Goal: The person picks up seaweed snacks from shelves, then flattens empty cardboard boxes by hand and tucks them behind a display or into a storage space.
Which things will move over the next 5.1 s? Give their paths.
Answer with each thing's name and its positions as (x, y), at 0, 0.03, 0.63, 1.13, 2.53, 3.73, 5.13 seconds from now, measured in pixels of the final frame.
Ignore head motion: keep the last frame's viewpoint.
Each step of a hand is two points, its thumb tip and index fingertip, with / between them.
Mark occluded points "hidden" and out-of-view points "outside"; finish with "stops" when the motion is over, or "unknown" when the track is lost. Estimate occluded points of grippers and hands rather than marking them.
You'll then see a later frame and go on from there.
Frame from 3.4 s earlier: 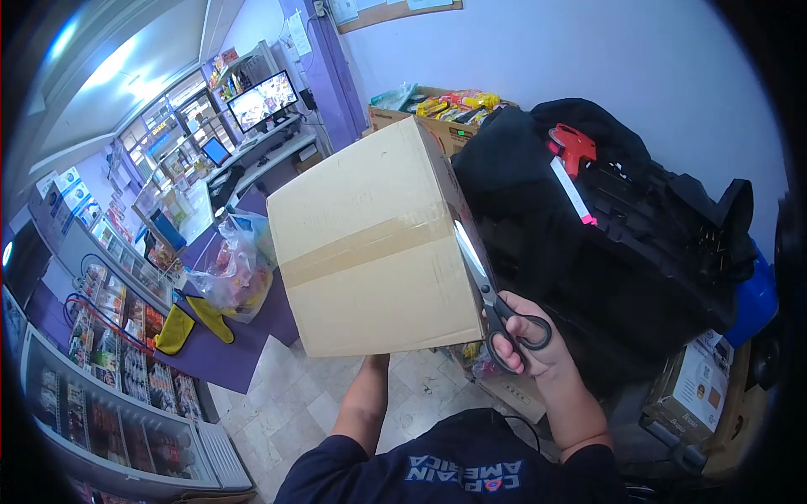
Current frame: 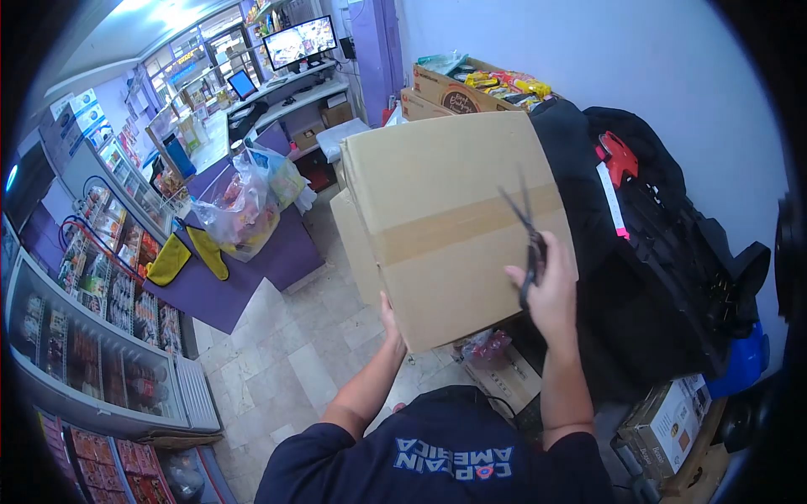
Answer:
brown cardboard box: (451, 233) (451, 233) (449, 241) (452, 244) (472, 309) (530, 371) (540, 379)
black-handled scissors: (532, 237) (519, 235) (451, 252) (460, 258) (461, 318) (486, 423) (514, 421)
right hand: (508, 272)/(540, 236) (495, 273)/(527, 233) (440, 296)/(465, 244) (470, 302)/(477, 256) (498, 330)/(491, 317) (464, 426)/(466, 424) (501, 415)/(495, 427)

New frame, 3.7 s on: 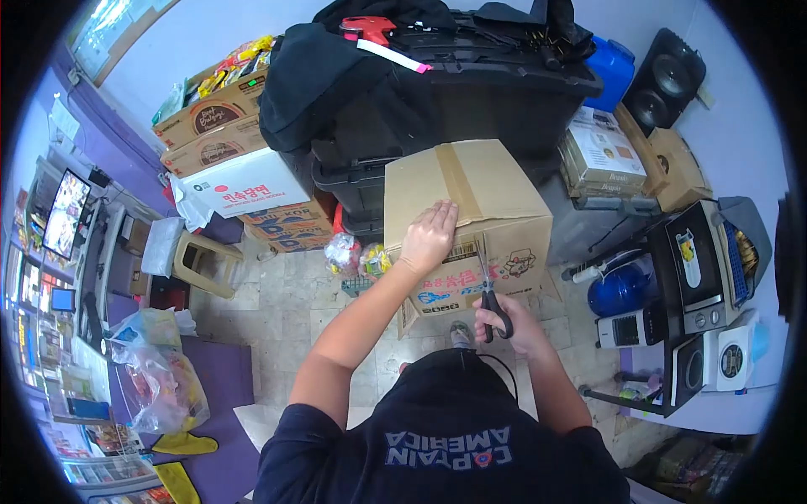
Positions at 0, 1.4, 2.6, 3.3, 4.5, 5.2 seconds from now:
brown cardboard box: (467, 224) (480, 222) (479, 227) (482, 229) (488, 228) (488, 226)
black-handled scissors: (488, 290) (502, 267) (504, 275) (500, 276) (514, 281) (484, 40)
left hand: (447, 225)/(452, 206) (479, 249)/(484, 229) (482, 253)/(486, 238) stops
right hand: (478, 311)/(477, 309) (490, 274)/(496, 286) (491, 283)/(496, 291) (490, 281)/(494, 294) (511, 293)/(515, 302) (498, 55)/(499, 48)

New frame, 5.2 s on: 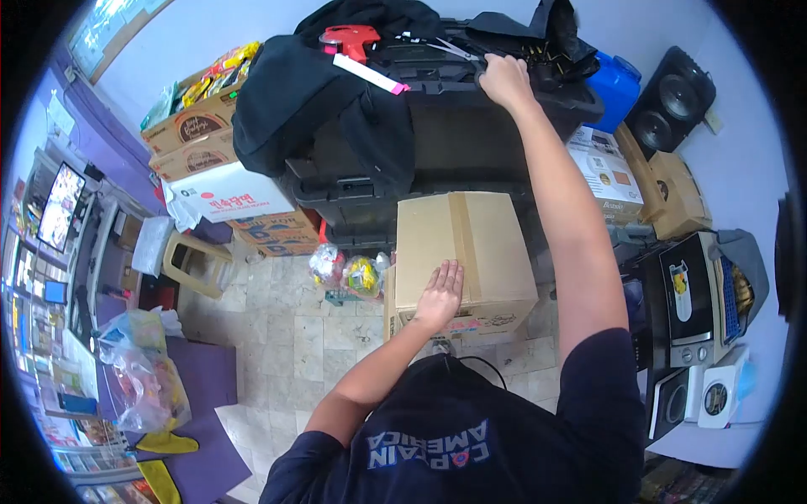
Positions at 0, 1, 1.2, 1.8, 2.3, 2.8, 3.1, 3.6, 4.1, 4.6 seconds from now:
brown cardboard box: (464, 258) (459, 267) (453, 283) (432, 299) (369, 317) (286, 344) (248, 376) (271, 425) (297, 473) (285, 494)
black-handled scissors: (472, 57) (488, 71) (488, 71) (488, 71) hidden hidden hidden hidden hidden hidden
left hand: (454, 291)/(457, 267) (451, 286)/(457, 264) (447, 280)/(449, 262) (406, 309)/(408, 290) (284, 336)/(274, 325) (228, 401)/(213, 387) (209, 451)/(192, 444) (297, 408)/(276, 416) outside outside
right hand: (486, 74)/(489, 65) (480, 301)/(470, 270) (476, 278)/(474, 267) (486, 242)/(494, 240) (480, 291)/(488, 281) (330, 317)/(314, 295) (271, 290)/(255, 280) (267, 397)/(255, 388) (277, 420)/(268, 412) (260, 437)/(256, 435)

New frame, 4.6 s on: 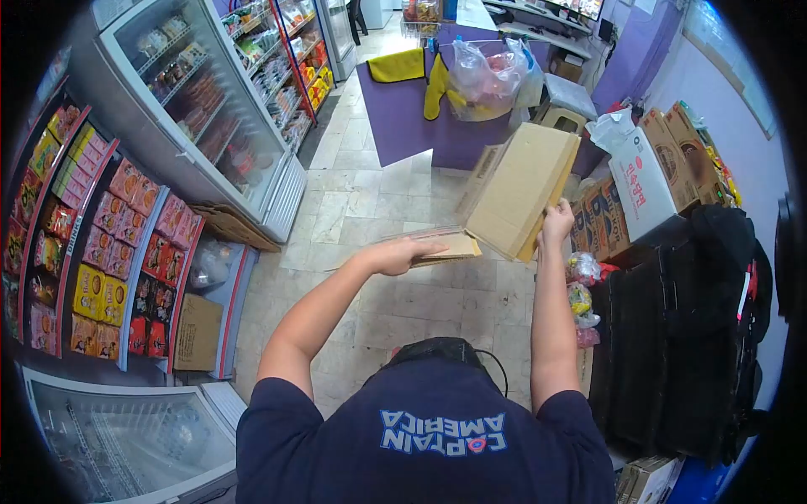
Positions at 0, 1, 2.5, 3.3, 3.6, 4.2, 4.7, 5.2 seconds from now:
brown cardboard box: (494, 208) (337, 196) (208, 176) (181, 165) (172, 183) (185, 174) (170, 180) (166, 169)
left hand: (409, 257)/(448, 244) (378, 298)/(366, 276) (203, 195)/(185, 195) (194, 170)/(192, 171) (182, 180)/(185, 181) (179, 180)/(184, 180) (172, 181)/(182, 179) (170, 170)/(175, 176)
right hand: (546, 201)/(548, 198) (365, 181)/(364, 177) (249, 157)/(250, 145) (205, 164)/(203, 156) (190, 180)/(186, 171) (200, 174)/(201, 167) (183, 179)/(182, 172) (182, 164)/(181, 158)

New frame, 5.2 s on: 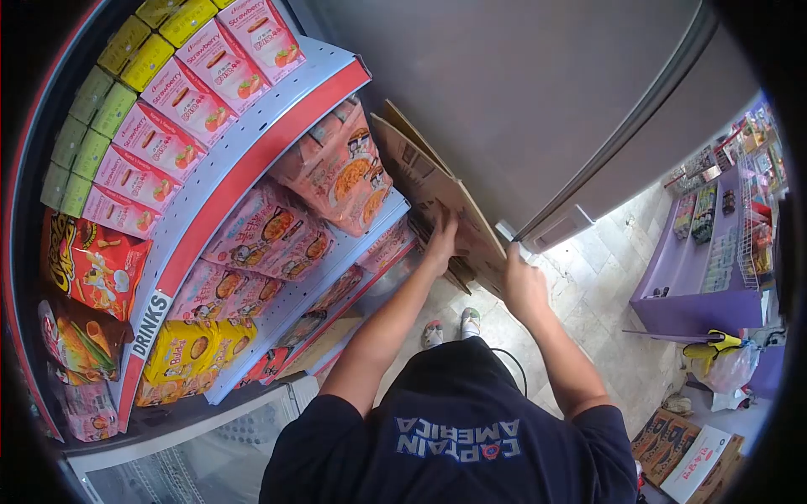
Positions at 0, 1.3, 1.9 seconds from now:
brown cardboard box: (441, 202) (418, 222) (414, 213)
left hand: (450, 209)/(440, 203) (361, 228)/(359, 217) (361, 232)/(359, 222)
right hand: (509, 270)/(511, 249) (440, 234)/(427, 207) (433, 232)/(429, 216)

